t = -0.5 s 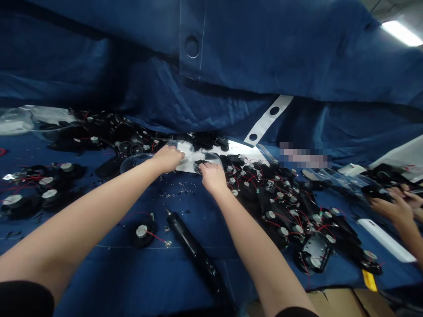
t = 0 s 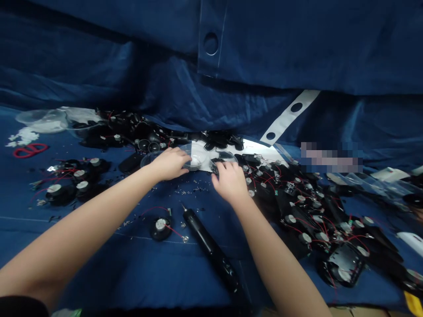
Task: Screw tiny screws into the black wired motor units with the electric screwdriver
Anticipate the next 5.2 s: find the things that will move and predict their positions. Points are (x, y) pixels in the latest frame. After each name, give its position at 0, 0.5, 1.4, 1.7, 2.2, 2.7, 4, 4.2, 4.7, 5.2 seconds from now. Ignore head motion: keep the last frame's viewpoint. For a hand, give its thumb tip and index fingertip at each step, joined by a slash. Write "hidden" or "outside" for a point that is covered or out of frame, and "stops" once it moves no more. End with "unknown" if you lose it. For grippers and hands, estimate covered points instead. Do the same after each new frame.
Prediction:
black electric screwdriver: (210, 248) (208, 248) (245, 186) (258, 187) (276, 204) (254, 202) (253, 200) (252, 201) (250, 204) (248, 204)
black round motor unit with red wire: (161, 227) (161, 227) (185, 202) (200, 196) (199, 196) (197, 196) (201, 207) (199, 208) (196, 210) (195, 210)
left hand: (185, 169)/(187, 163) (155, 179)/(155, 177) (184, 203)/(187, 198) (201, 199)/(201, 192) (183, 209)/(185, 209) (197, 219)/(198, 219) (190, 214)/(193, 210) (191, 213)/(189, 213) (191, 217)/(190, 219) (192, 215)/(192, 216)
right hand: (214, 175)/(216, 169) (215, 247)/(201, 250) (230, 178)/(236, 176) (238, 181)/(243, 183) (257, 189)/(257, 191) (235, 193)/(241, 189) (231, 192)/(232, 193) (231, 194)/(232, 194) (226, 196)/(228, 196) (225, 196)/(228, 195)

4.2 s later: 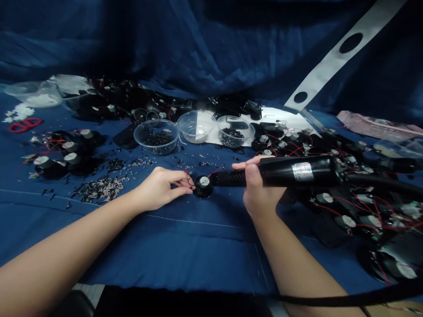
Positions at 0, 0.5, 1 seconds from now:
right hand: (245, 163)/(246, 166) (237, 167)/(240, 168) (237, 166)/(240, 167)

